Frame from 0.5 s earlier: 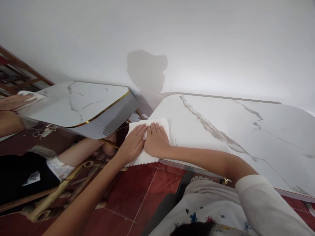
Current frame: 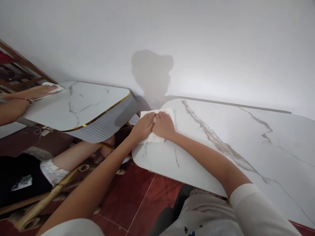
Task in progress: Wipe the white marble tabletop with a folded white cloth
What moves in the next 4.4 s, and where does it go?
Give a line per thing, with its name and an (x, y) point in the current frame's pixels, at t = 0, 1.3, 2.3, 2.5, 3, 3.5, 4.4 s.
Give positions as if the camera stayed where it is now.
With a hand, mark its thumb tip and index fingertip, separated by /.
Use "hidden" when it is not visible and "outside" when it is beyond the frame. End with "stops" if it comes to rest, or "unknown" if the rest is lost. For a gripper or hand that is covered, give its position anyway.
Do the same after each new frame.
folded white cloth: (156, 125) (165, 115) (150, 146) (156, 132) (170, 109) (176, 105) (156, 140)
left hand: (153, 123)/(158, 114) (163, 113)/(169, 106) (148, 141)/(156, 128) (154, 128)/(160, 119) (168, 106)/(172, 101) (174, 103)/(178, 97) (154, 137)/(161, 124)
right hand: (155, 122)/(157, 114) (164, 113)/(169, 105) (150, 143)/(156, 128) (155, 129)/(160, 118) (169, 106)/(173, 100) (176, 102)/(178, 96) (155, 137)/(162, 124)

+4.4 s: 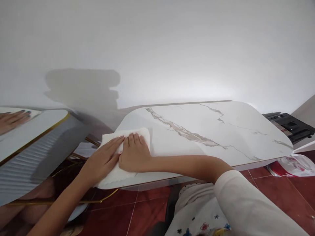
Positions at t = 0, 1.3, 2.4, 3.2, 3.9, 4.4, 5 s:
folded white cloth: (122, 155) (142, 118) (141, 143) (158, 141) (161, 110) (164, 112) (164, 138)
left hand: (119, 152)/(125, 136) (138, 116)/(142, 110) (138, 141)/(142, 129) (154, 139)/(155, 128) (159, 108)/(161, 104) (161, 110)/(165, 105) (161, 137)/(163, 127)
right hand: (120, 152)/(127, 135) (141, 115)/(141, 109) (139, 141)/(143, 127) (157, 139)/(156, 127) (162, 107)/(160, 103) (164, 110)/(164, 104) (164, 136)/(164, 125)

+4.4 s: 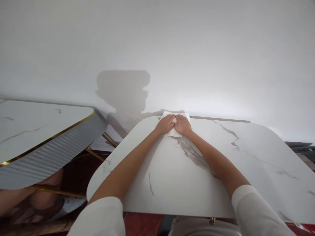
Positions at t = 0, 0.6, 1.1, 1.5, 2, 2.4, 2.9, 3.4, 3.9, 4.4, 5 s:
folded white cloth: (175, 124) (170, 156) (175, 183) (186, 148) (186, 125) (186, 121) (187, 133) (188, 164) (206, 163) (197, 128) (203, 123)
left hand: (173, 122)/(177, 117) (168, 154)/(171, 142) (173, 178)/(176, 160) (186, 145)/(187, 135) (185, 121)/(187, 117) (186, 119)/(187, 114) (186, 130)/(189, 124) (186, 162)/(187, 149) (205, 160)/(204, 148) (197, 125)/(199, 121) (203, 122)/(205, 119)
right hand: (176, 122)/(177, 115) (171, 154)/(172, 140) (179, 180)/(178, 160) (190, 145)/(188, 134) (188, 121)/(187, 116) (189, 118)/(188, 114) (189, 130)/(190, 123) (190, 162)/(190, 147) (210, 160)/(206, 147) (200, 124)/(198, 119) (206, 120)/(204, 116)

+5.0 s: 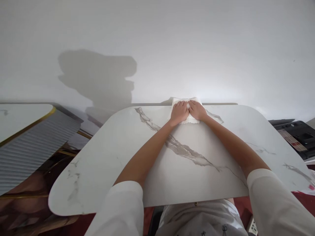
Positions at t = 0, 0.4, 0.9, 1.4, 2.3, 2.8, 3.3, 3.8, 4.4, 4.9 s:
folded white cloth: (187, 110) (190, 121) (190, 151) (206, 172) (194, 115) (202, 112) (203, 126) (204, 155) (215, 145) (205, 118)
left hand: (186, 109)/(188, 105) (189, 119)/(191, 112) (189, 149)/(190, 137) (204, 167)/(206, 150) (194, 112)/(194, 107) (202, 109)/(201, 104) (203, 124)/(202, 116) (204, 153)/(203, 140) (215, 143)/(214, 131) (206, 115)/(206, 112)
right hand: (190, 107)/(188, 102) (193, 117)/(191, 110) (193, 147)/(190, 134) (209, 165)/(202, 148) (196, 111)/(193, 105) (205, 108)/(202, 102) (207, 122)/(203, 115) (208, 152)/(203, 139) (219, 141)/(213, 130) (209, 114)/(203, 108)

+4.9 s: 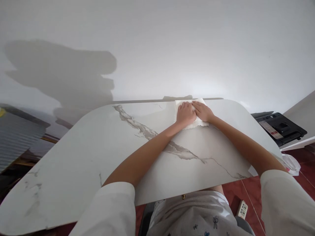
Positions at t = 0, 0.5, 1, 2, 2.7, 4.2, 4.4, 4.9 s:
folded white cloth: (192, 113) (192, 105) (197, 114) (211, 157) (206, 121) (211, 128) (213, 136) (230, 153)
left hand: (193, 110)/(193, 107) (193, 102)/(193, 100) (198, 112)/(197, 106) (213, 155)/(211, 139) (208, 118)/(205, 112) (213, 126)/(211, 117) (215, 134)/(212, 123) (232, 152)/(227, 136)
right hand: (195, 109)/(190, 103) (195, 100)/(191, 97) (200, 111)/(196, 105) (216, 152)/(210, 138) (208, 117)/(203, 110) (214, 124)/(209, 116) (215, 133)/(209, 123) (233, 150)/(225, 135)

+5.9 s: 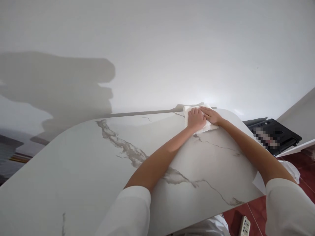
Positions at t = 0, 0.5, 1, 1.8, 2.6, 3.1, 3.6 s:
folded white cloth: (201, 119) (210, 122) (223, 148) (242, 157) (213, 118) (219, 115) (233, 135)
left hand: (203, 115)/(200, 110) (213, 119)/(210, 112) (228, 146)/(223, 133) (248, 157)/(239, 141) (217, 115)/(213, 110) (222, 113)/(219, 109) (237, 131)/(232, 123)
right hand: (203, 114)/(198, 108) (212, 117)/(208, 111) (228, 143)/(221, 132) (246, 153)/(236, 139) (216, 114)/(211, 108) (221, 111)/(217, 106) (235, 129)/(229, 121)

